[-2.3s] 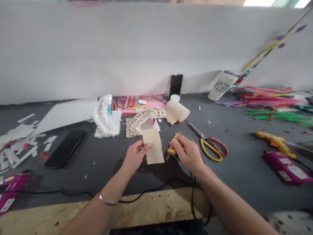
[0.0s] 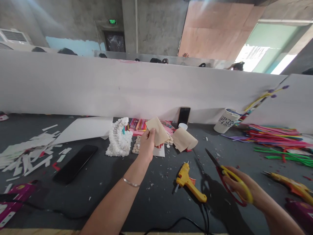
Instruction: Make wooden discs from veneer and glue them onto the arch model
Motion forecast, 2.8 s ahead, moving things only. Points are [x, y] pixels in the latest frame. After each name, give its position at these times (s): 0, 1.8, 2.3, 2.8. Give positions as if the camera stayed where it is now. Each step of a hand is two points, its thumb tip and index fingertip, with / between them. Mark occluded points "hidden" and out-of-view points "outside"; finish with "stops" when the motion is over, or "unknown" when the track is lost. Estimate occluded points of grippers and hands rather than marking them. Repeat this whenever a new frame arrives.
folded rectangular veneer piece: [157, 131] [149, 122] [147, 121] [148, 125]
scissors with red and yellow handles: [225, 174] [215, 157] [173, 167] [174, 171]
yellow hot glue gun: [187, 180] [204, 155] stops
left hand: [156, 127]/[157, 132] [146, 119]/[148, 122] [144, 119]/[146, 124] [146, 122]/[147, 126]
right hand: [220, 174]/[217, 171] [212, 158]/[213, 156] [168, 167]/[164, 166] [177, 177]/[165, 177]

